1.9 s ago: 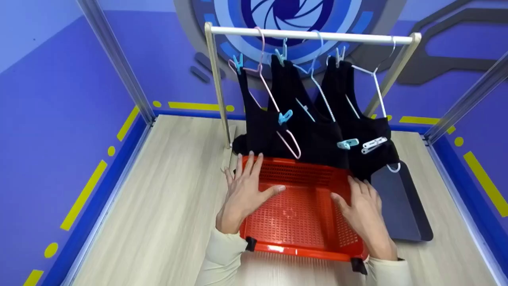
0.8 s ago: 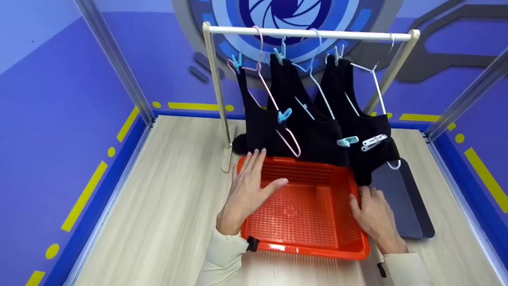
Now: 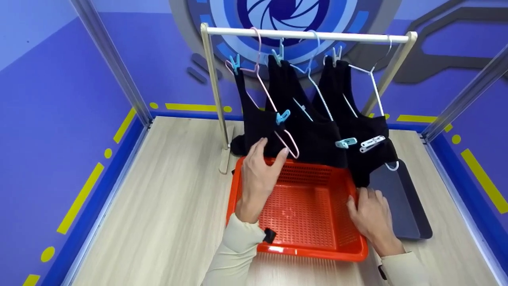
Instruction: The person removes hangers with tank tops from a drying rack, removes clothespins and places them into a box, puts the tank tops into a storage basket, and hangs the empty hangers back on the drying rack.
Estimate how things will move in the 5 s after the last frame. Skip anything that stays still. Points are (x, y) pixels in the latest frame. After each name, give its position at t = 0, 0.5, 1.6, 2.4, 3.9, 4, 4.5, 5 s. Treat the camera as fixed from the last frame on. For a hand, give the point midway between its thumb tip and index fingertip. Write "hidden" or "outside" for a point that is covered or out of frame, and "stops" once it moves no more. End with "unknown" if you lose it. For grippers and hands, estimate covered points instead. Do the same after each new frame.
pink hanger: (264, 94) (264, 94) (252, 95) (239, 87) (235, 89) (234, 89) (229, 87) (222, 88)
black tank top: (259, 130) (259, 130) (265, 138) (252, 135) (248, 133) (247, 133) (242, 133) (234, 139)
blue clothespin: (235, 64) (235, 64) (246, 60) (243, 61) (260, 68) (258, 69) (254, 66) (250, 65)
blue clothespin: (283, 117) (283, 117) (254, 122) (226, 120) (204, 116) (203, 115) (195, 114) (186, 119)
left hand: (279, 147) (289, 141) (261, 142) (231, 140) (207, 134) (206, 133) (200, 132) (190, 137)

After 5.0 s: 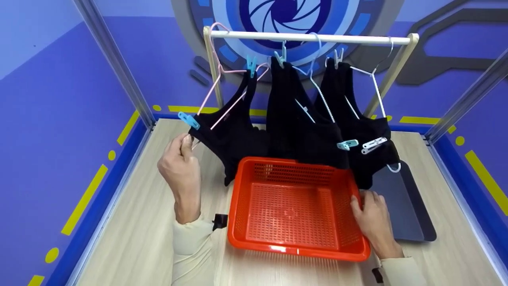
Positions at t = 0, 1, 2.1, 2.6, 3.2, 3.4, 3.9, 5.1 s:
pink hanger: (224, 91) (227, 107) (230, 136) (238, 152) (249, 160) (255, 164) (270, 167) (302, 165)
black tank top: (237, 141) (236, 145) (235, 157) (243, 155) (248, 165) (251, 167) (257, 166) (269, 164)
blue clothespin: (252, 68) (263, 82) (274, 113) (285, 135) (294, 152) (300, 157) (312, 163) (343, 164)
blue clothespin: (189, 121) (183, 138) (177, 161) (181, 168) (194, 171) (200, 171) (216, 170) (249, 163)
left hand: (192, 139) (186, 154) (180, 175) (184, 181) (194, 183) (199, 182) (213, 181) (245, 174)

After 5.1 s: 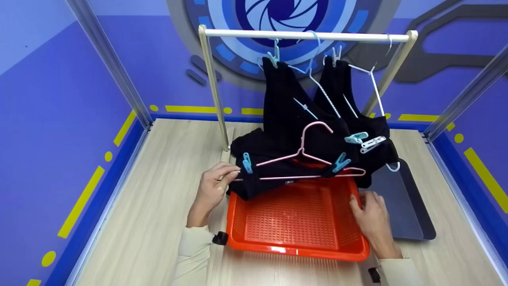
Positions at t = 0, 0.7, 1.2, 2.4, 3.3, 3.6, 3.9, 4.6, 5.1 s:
pink hanger: (300, 164) (304, 169) (304, 172) stops
blue clothespin: (341, 163) (343, 172) (343, 174) (342, 175) (343, 176) (342, 177) (342, 179) (343, 181) (350, 180)
blue clothespin: (247, 163) (255, 165) (253, 170) stops
left hand: (243, 174) (250, 176) (249, 180) stops
right hand: (357, 198) (357, 198) (357, 198) (359, 195) (349, 179) (347, 179) (346, 183) (349, 186) (357, 186)

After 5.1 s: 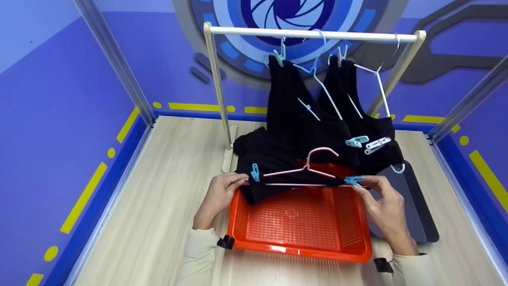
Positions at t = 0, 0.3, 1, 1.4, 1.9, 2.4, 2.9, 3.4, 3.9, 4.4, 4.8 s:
blue clothespin: (353, 181) (359, 183) (380, 189) (385, 196) (384, 203) (379, 207) (378, 209) (375, 209) stops
right hand: (360, 187) (364, 189) (381, 192) (388, 197) (387, 205) (382, 209) (381, 210) (379, 210) stops

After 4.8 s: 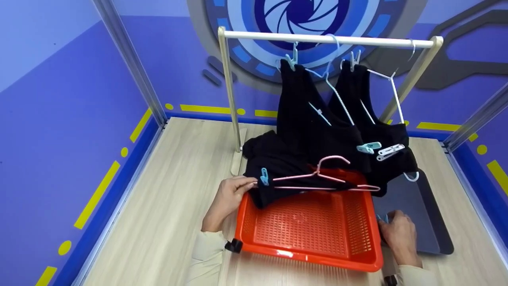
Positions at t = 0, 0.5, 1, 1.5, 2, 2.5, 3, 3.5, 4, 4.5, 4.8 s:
black tank top: (280, 168) (280, 168) (280, 168) (280, 169) (280, 168) (280, 168) (280, 168) (280, 168) (280, 167) (274, 159) (272, 157)
right hand: (387, 221) (389, 222) (390, 213) (386, 203) (369, 200) (353, 198) (337, 198) (316, 194) (296, 187) (277, 179) (270, 179)

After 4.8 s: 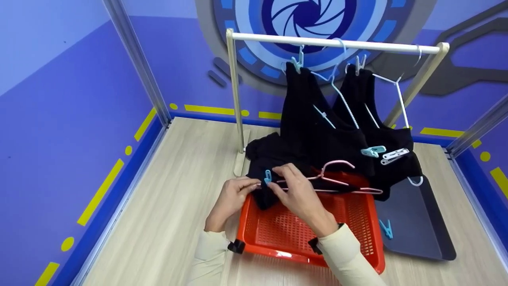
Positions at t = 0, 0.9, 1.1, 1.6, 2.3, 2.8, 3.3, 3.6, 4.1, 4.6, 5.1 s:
black tank top: (276, 159) (275, 157) (275, 157) (275, 157) (276, 157) (276, 156) (277, 161) (278, 164) (280, 167) stops
blue clothespin: (268, 177) (267, 177) (267, 177) (267, 178) (267, 177) (269, 174) (277, 181) (283, 187) (292, 192) (306, 194) (326, 196)
right hand: (273, 180) (267, 181) (267, 182) (268, 182) (270, 179) (269, 177) (276, 184) (282, 189) (292, 195) (305, 196) (325, 197)

